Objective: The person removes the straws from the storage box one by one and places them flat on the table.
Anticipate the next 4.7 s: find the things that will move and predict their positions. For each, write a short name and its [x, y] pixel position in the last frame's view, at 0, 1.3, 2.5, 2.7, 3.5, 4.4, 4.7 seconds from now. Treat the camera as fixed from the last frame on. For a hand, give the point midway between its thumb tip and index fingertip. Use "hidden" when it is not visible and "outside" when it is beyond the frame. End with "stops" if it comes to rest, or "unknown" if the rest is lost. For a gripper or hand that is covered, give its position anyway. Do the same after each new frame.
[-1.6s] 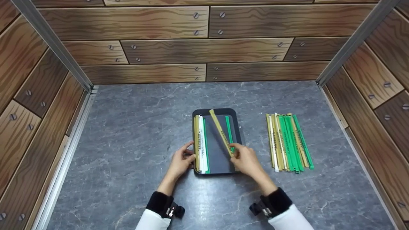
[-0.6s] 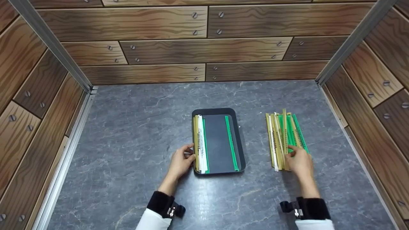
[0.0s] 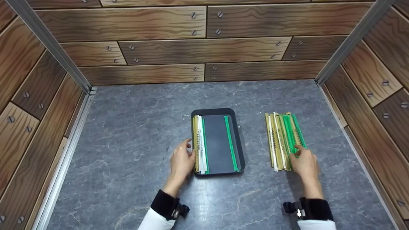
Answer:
white wrapped straw: [202, 144] [204, 138] [225, 133] [227, 135] [271, 131] [294, 139] [291, 140]
left hand: [199, 146] [211, 158] [229, 146] [231, 148] [225, 152] [218, 153] [218, 155]
right hand: [296, 151] [271, 148] [233, 139] [232, 140] [275, 136] [300, 145] [299, 145]

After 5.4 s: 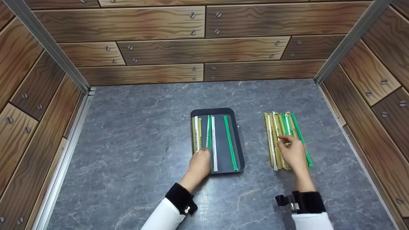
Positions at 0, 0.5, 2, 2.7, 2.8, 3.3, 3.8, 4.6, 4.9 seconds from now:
green wrapped straw: [209, 138] [214, 134] [252, 136] [296, 136] [296, 137] [289, 139] stops
white wrapped straw: [207, 137] [207, 137] [207, 137] [207, 137] [207, 137] [207, 137] [210, 139] [218, 141] [221, 138]
left hand: [214, 159] [215, 154] [236, 158] [223, 157] [222, 156] [218, 156] [214, 160] [212, 162] [215, 159]
right hand: [283, 141] [275, 143] [255, 137] [299, 135] [300, 136] [296, 134] [283, 137] [274, 142] [271, 142]

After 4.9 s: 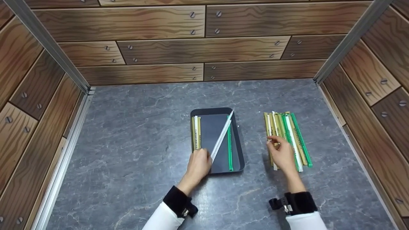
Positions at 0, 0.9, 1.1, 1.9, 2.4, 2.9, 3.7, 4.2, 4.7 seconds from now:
white wrapped straw: [220, 137] [237, 134] [237, 134] [278, 132] [288, 136] [287, 137] [282, 141] stops
left hand: [215, 159] [231, 159] [231, 159] [202, 142] [199, 145] stops
right hand: [271, 142] [241, 137] [241, 137] [282, 131] [291, 135] [290, 137] [289, 136] [245, 141] [220, 154]

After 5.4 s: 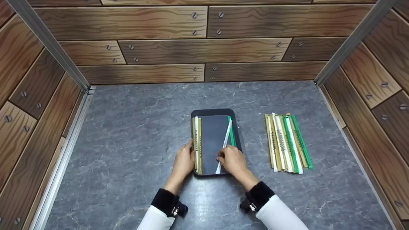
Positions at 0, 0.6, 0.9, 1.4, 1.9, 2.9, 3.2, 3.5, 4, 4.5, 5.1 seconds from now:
white wrapped straw: [224, 146] [225, 144] [225, 142] [241, 136] [280, 131] [286, 142] stops
green wrapped straw: [233, 141] [233, 141] [233, 141] [233, 141] [233, 141] [233, 141] [233, 141] [232, 141] [227, 142] [218, 144] [221, 137]
right hand: [224, 160] [230, 153] [232, 149] [250, 145] [286, 141] [281, 143] [249, 146] [233, 153] [231, 160] [231, 158] [237, 152]

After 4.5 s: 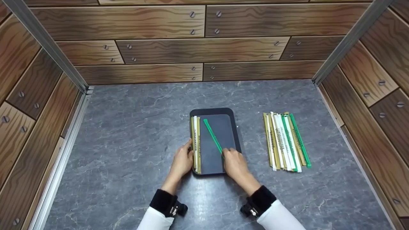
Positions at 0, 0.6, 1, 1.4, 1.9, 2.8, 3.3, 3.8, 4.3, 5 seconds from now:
green wrapped straw: [217, 143] [220, 136] [248, 126] [274, 123] [288, 136] [286, 140] stops
yellow wrapped straw: [199, 145] [199, 145] [199, 145] [199, 145] [199, 145] [199, 145] [199, 145] [203, 144] [209, 141] [211, 140]
white wrapped straw: [196, 144] [196, 144] [196, 144] [196, 144] [196, 144] [196, 144] [196, 144] [200, 142] [206, 142] [206, 142]
right hand: [230, 157] [236, 151] [261, 146] [283, 142] [296, 150] [247, 147] [208, 164] [210, 161] [223, 157] [228, 160]

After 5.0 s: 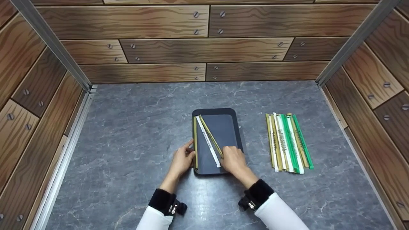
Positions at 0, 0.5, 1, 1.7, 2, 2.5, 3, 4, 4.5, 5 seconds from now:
yellow wrapped straw: [213, 140] [221, 130] [260, 119] [291, 132] [291, 139] [291, 139] hidden hidden hidden hidden
white wrapped straw: [208, 142] [208, 142] [208, 142] [208, 142] [208, 142] [208, 142] [208, 142] [215, 144] [218, 141] [241, 138]
right hand: [230, 160] [236, 150] [268, 144] [299, 155] [296, 153] [251, 147] [221, 157] [233, 157] [233, 155] [252, 150]

